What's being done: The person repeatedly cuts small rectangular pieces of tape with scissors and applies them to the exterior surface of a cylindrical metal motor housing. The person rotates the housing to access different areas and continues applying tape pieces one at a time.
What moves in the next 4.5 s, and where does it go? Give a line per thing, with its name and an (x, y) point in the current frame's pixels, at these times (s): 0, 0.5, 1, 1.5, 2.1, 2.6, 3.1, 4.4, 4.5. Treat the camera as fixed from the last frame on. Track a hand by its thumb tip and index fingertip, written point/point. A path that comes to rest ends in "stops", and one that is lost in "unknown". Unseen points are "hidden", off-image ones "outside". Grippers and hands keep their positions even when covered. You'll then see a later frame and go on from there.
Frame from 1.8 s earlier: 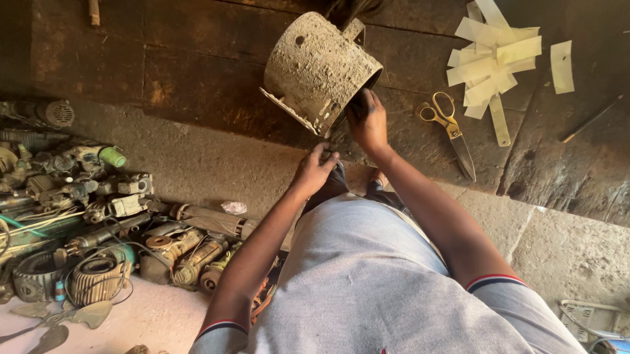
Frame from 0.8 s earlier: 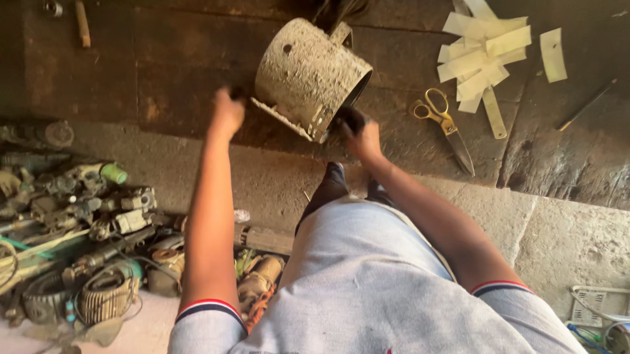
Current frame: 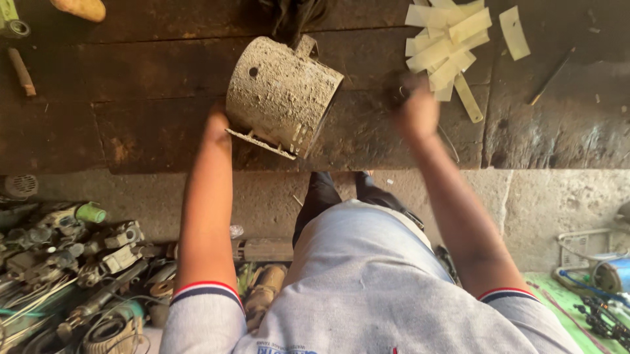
translucent white strip: hidden (419, 77) (391, 179) (393, 186) (383, 201) (384, 180) (374, 188) (385, 194) (387, 193)
left hand: (239, 84)/(247, 87) (196, 99)/(196, 91) (385, 175)/(387, 166) (389, 180)/(388, 173) (379, 195)/(373, 191) (364, 194)/(359, 176) (366, 192)/(360, 175) (387, 194)/(388, 184) (388, 196)/(386, 183)
right hand: (384, 93)/(404, 76) (432, 74)/(440, 69) (404, 188)/(402, 178) (399, 182)/(408, 177) (388, 196)/(391, 186) (382, 194)/(388, 173) (387, 189)/(391, 177) (394, 191)/(397, 188) (396, 190)/(399, 186)

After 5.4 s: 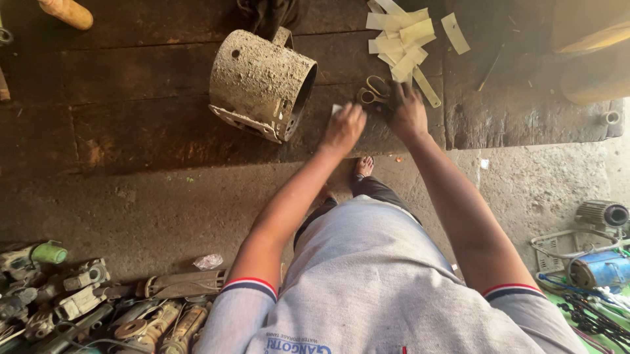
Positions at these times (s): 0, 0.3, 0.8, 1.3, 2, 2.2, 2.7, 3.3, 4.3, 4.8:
gold-handled scissors: (382, 97) (381, 113) (383, 109) (388, 110) (403, 121) (397, 115) (386, 111) (382, 103) (406, 105) (406, 105)
translucent white strip: (338, 110) (349, 111) (353, 105) (361, 111) (376, 121) (335, 108) (356, 113) (352, 110) (305, 114) (305, 108)
left hand: (363, 117)/(363, 116) (357, 134)/(363, 120) (359, 141)/(365, 120) (365, 127)/(372, 118) (368, 122)/(365, 120) (363, 112)/(362, 114) (361, 140)/(367, 123) (364, 134)/(367, 128) (308, 147)/(297, 144) (308, 152)/(297, 148)
right hand: (380, 109)/(391, 83) (377, 118)/(383, 107) (376, 113)/(379, 101) (377, 115)/(379, 118) (378, 127)/(383, 119) (383, 119)/(392, 108) (386, 123)/(383, 107) (382, 112)/(382, 96) (308, 120)/(305, 107) (296, 110)/(300, 97)

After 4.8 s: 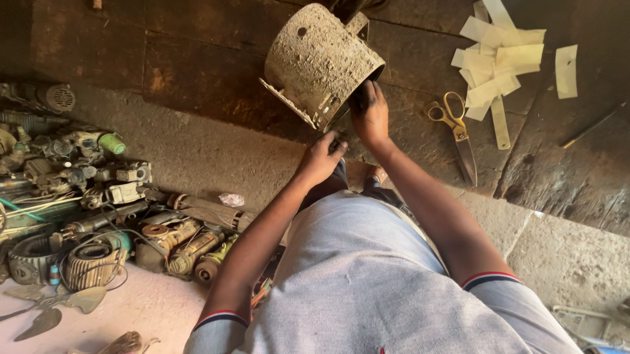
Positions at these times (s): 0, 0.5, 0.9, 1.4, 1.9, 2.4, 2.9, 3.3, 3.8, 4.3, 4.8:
translucent white strip: (359, 102) (362, 95) (369, 86) (349, 111) (359, 124) (357, 104) (362, 117) (356, 105) (364, 132) (356, 111) (355, 110)
left hand: (346, 144)/(338, 135) (346, 145)/(340, 138) (357, 129)/(353, 125) (354, 132)/(350, 123) (347, 124)/(349, 123) (356, 131)/(347, 125) (348, 127)/(351, 127) (353, 132)/(353, 130) (352, 127)/(359, 130) (349, 131)/(347, 117) (350, 138)/(343, 137)
right hand: (350, 99)/(358, 88) (362, 101)/(365, 89) (363, 116)/(375, 92) (362, 106)/(360, 97) (358, 133)/(358, 110) (356, 110)/(362, 97) (359, 127)/(366, 107) (355, 109)/(359, 93) (358, 143)/(367, 118) (356, 112)/(361, 102) (350, 117)/(363, 101)

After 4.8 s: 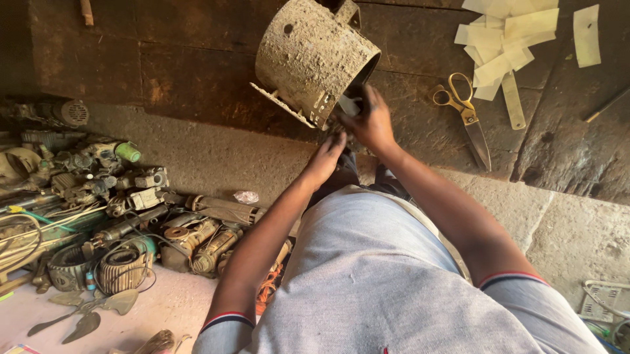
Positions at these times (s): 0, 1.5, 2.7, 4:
translucent white strip: hidden hidden (402, 142) (394, 184)
left hand: (345, 134)/(340, 133) (290, 70)/(286, 63) (404, 138)/(402, 118) (388, 172)/(388, 165)
right hand: (343, 113)/(355, 95) (351, 114)/(351, 96) (428, 141)/(422, 126) (401, 176)/(396, 173)

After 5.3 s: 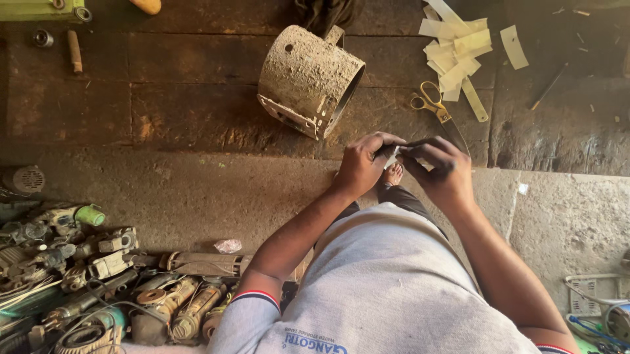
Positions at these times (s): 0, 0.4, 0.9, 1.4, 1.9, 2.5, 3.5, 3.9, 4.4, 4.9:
gold-handled scissors: (442, 114) (442, 114) (442, 114) (427, 102) (425, 111) (423, 110) (433, 127) (417, 132) (423, 114) (415, 114)
translucent white strip: (394, 156) (396, 155) (400, 147) (390, 116) (391, 114) (386, 115) (374, 110) (388, 117) (392, 113) (381, 118)
left hand: (393, 149)/(400, 141) (401, 147)/(402, 137) (403, 142)/(401, 138) (401, 134)/(402, 128) (394, 141)/(402, 124) (397, 136)/(404, 130) (400, 114)/(401, 109) (387, 147)/(395, 130) (401, 151)/(403, 124) (391, 145)/(395, 140)
right hand: (404, 159)/(403, 152) (405, 147)/(409, 139) (410, 144)/(410, 136) (426, 115)/(436, 96) (414, 119)/(421, 116) (422, 126)/(429, 124) (418, 124)/(432, 119) (412, 138)/(414, 126) (412, 122)/(423, 120) (414, 127)/(419, 129)

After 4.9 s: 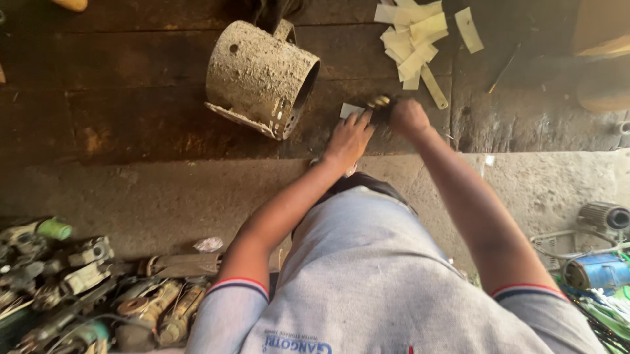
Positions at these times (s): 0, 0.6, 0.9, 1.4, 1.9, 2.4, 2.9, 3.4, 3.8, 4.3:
gold-handled scissors: (387, 103) (403, 99) stops
translucent white strip: (351, 111) (335, 130) (306, 123) (303, 112) (301, 101) (295, 100) hidden hidden hidden hidden
left hand: (364, 138)/(367, 133) (321, 122)/(318, 114) (300, 134)/(289, 123) (297, 157)/(292, 150) (298, 156)/(292, 151) (213, 129)/(192, 121) (211, 82)/(212, 75) (222, 88)/(224, 87) (224, 86)/(225, 87) (223, 82)/(225, 85)
right hand: (386, 117)/(392, 118) (333, 139)/(330, 114) (307, 132)/(304, 113) (298, 108)/(297, 100) (302, 113)/(304, 97) (297, 107)/(298, 94) (298, 110)/(298, 101) (301, 112)/(298, 93) (298, 121)/(292, 98) (302, 116)/(298, 92)

